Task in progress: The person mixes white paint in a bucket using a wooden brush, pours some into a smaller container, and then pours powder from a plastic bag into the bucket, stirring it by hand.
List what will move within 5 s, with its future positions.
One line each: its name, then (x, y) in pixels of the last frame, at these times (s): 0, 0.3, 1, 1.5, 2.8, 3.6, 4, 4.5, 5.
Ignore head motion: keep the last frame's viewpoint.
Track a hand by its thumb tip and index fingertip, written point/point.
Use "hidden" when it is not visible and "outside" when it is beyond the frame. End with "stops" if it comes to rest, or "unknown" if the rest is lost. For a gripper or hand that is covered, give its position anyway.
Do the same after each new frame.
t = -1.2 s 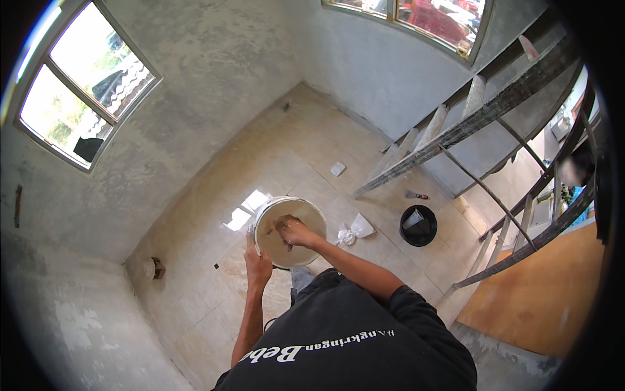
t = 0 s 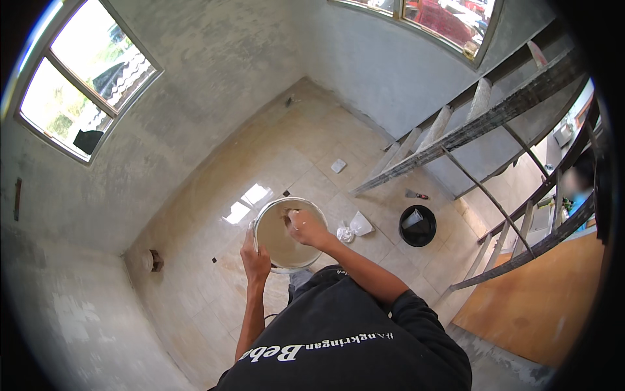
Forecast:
white paint bucket: (290, 235) (291, 235) (294, 233) (294, 235) (307, 240) (299, 235) (302, 230) stops
red-tipped wooden paintbrush: (289, 217) (301, 216) (299, 228) (292, 238) (311, 219) (299, 219) (310, 207) (301, 212) (291, 220)
left hand: (261, 238)/(255, 221) (259, 242)/(254, 222) (261, 237)/(256, 217) (259, 240)/(255, 219) (276, 242)/(271, 222) (266, 242)/(265, 224) stops
right hand: (290, 224)/(292, 223) (308, 220)/(305, 211) (301, 231)/(303, 225) (291, 240)/(297, 238) (311, 224)/(315, 228) (299, 224)/(302, 219) (310, 209)/(314, 213) (302, 211)/(307, 218) (294, 219)/(298, 225)

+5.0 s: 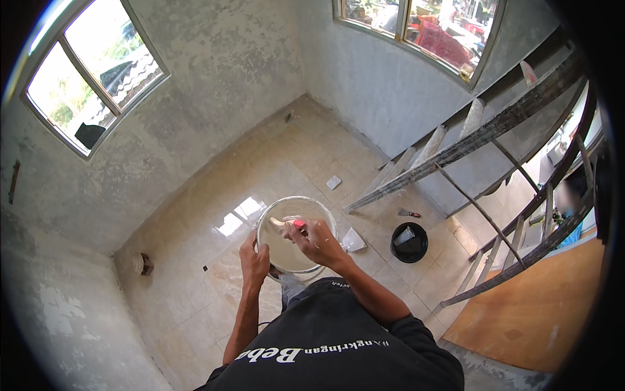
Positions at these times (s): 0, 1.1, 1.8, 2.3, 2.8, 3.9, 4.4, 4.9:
white paint bucket: (296, 237) (283, 237) (284, 236) (278, 234) (278, 234) (277, 246) (276, 246) (244, 241)
red-tipped wooden paintbrush: (288, 225) (292, 231) (286, 216) (273, 234) (269, 247) (267, 235) (270, 236) (246, 234)
left hand: (263, 245)/(264, 227) (253, 245)/(249, 228) (253, 244)/(248, 227) (249, 244)/(244, 226) (248, 246)/(243, 226) (246, 251)/(241, 232) (247, 250)/(241, 232) (221, 253)/(213, 238)
right hand: (291, 224)/(295, 231) (285, 238)/(291, 241) (282, 225)/(288, 228) (275, 236)/(279, 240) (268, 250)/(267, 240) (266, 238)/(274, 238) (266, 240)/(272, 239) (242, 235)/(251, 237)

